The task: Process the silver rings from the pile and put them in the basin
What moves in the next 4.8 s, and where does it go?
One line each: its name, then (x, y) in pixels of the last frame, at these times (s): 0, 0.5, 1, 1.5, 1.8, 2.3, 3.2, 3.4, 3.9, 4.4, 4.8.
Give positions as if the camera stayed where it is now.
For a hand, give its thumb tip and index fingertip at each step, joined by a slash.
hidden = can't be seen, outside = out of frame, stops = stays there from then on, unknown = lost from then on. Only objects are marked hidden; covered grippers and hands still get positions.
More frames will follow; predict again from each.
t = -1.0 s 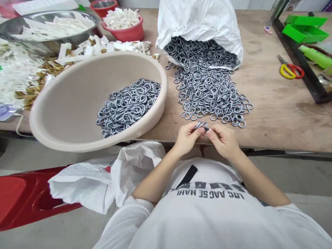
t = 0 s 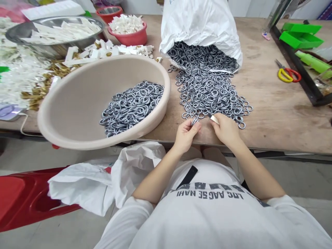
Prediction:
bunch of silver rings: (195, 121) (199, 125) (200, 126) (199, 125) (201, 126) (197, 122) (201, 126) (201, 126) (201, 126) (201, 126) (200, 123)
small flat metal blade: (215, 120) (217, 125) (211, 123) (211, 128) (210, 126) (222, 122) (214, 124) (216, 123) (218, 123) (210, 131) (237, 115)
silver ring: hidden hidden hidden hidden hidden (218, 118) (208, 124) (206, 125) hidden hidden hidden
left hand: (200, 123)/(199, 127) (207, 129)/(206, 129) (207, 132)/(206, 132) (206, 129)/(205, 130) (207, 131)/(206, 133) (204, 126)/(201, 129) (210, 132)/(206, 133) (208, 129)/(205, 134) (208, 130)/(205, 133) (208, 131)/(204, 134) (206, 127)/(204, 129)
right hand: (211, 121)/(212, 122) (208, 124)/(210, 125) (206, 125)/(206, 128) (210, 130)/(209, 134) (211, 128)/(210, 134) (220, 122)/(221, 122) (207, 126)/(207, 124) (208, 123)/(209, 125) (212, 124)/(212, 128) (209, 133)/(207, 139) (231, 116)/(231, 119)

